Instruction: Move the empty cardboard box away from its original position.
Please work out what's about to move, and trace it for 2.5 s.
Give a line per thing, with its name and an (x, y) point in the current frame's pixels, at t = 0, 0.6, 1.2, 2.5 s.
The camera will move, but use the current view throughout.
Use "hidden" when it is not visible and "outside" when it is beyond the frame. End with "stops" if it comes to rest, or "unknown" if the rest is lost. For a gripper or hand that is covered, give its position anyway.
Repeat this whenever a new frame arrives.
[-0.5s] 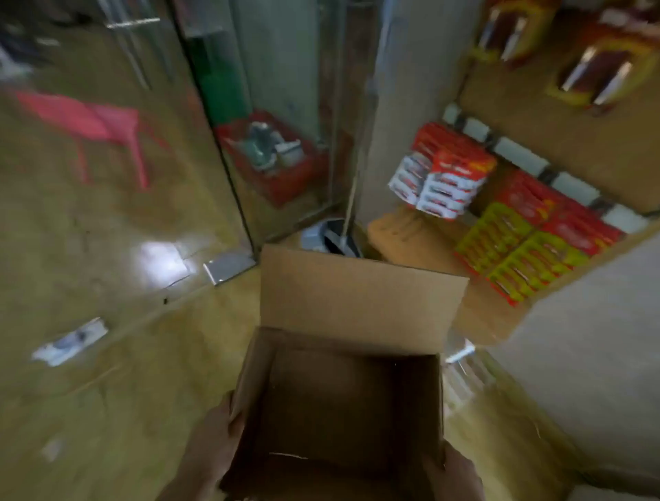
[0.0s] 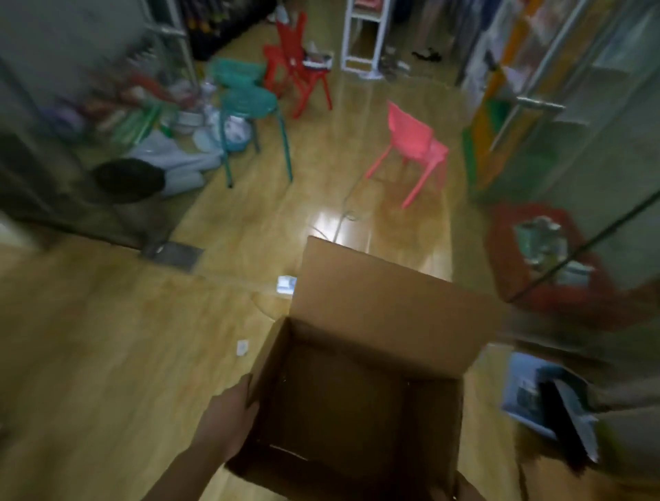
open empty cardboard box: (361, 454) (171, 282) (24, 243) outside

